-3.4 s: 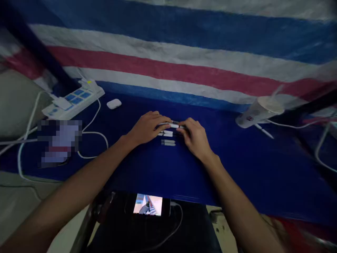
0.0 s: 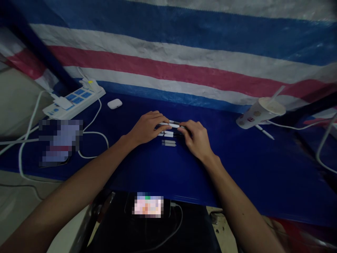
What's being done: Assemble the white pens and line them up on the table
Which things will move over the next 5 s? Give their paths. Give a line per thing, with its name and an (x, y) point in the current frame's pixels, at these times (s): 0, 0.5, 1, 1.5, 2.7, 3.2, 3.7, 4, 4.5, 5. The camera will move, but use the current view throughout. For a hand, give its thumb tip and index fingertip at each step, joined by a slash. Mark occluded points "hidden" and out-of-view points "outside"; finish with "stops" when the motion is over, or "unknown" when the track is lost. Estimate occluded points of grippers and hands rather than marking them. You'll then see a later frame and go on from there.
small pen tip cone: hidden hidden hidden hidden hidden (188, 124) (192, 122) (194, 122) (213, 116) (203, 117)
left hand: (171, 127)/(170, 124) (171, 126)/(169, 124) (170, 126)/(170, 123) (170, 126)/(171, 121) (169, 125)/(169, 124) (167, 122)/(166, 126) (169, 124)/(170, 123) (168, 123)/(169, 123) (166, 124)/(165, 124) (165, 128)/(165, 128)
right hand: (180, 128)/(177, 128) (180, 127)/(178, 128) (181, 127)/(179, 127) (181, 127)/(179, 127) (182, 127)/(180, 126) (190, 124)/(186, 122) (191, 124)/(187, 120) (193, 125)/(191, 120) (209, 115)/(208, 113) (201, 118)/(199, 115)

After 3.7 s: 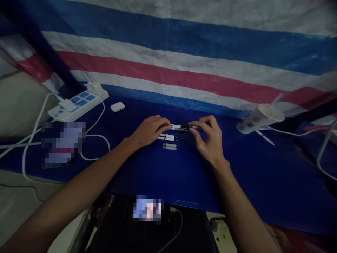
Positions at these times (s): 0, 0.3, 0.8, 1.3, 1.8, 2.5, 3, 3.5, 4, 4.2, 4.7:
white pen: (173, 127) (172, 127) (169, 128) (167, 133) stops
grey pen grip sleeve: (180, 129) (179, 129) (179, 129) (176, 129) (173, 129) (176, 130) (178, 131) (176, 130) (176, 131) (175, 130) (174, 136)
small pen tip cone: (193, 126) (194, 127) (213, 121) (204, 122) hidden hidden hidden hidden hidden hidden hidden
left hand: (170, 127)/(170, 127) (169, 127)/(170, 127) (167, 128)/(166, 128) (165, 132)/(166, 132) (174, 134)/(175, 127) (173, 130)/(173, 128) (170, 127)/(166, 134) (170, 127)/(169, 131) (170, 128)/(169, 131) (171, 129)/(172, 128) (169, 127)/(168, 131)
right hand: (192, 128)/(188, 124) (194, 129)/(191, 124) (209, 120)/(208, 118) (202, 123)/(199, 120) (181, 131)/(177, 131) (182, 129)/(180, 138) (180, 133)/(175, 131) (180, 132)/(176, 131) (180, 132)/(176, 132) (179, 133)/(176, 132) (184, 132)/(177, 130)

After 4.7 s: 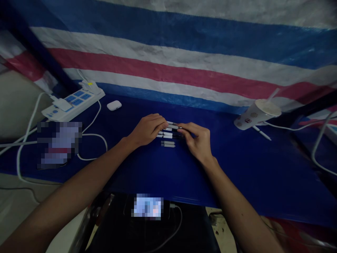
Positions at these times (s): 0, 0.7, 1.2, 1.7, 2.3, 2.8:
grey pen grip sleeve: (173, 134) (172, 143) stops
left hand: (167, 124)/(166, 129) (170, 149)/(168, 148) (173, 151)/(174, 142) (172, 150)/(172, 144) (174, 140)/(172, 137) (173, 136)/(172, 136)
right hand: (182, 129)/(175, 127) (204, 127)/(201, 125) (202, 132)/(198, 130) (199, 133)/(197, 128) stops

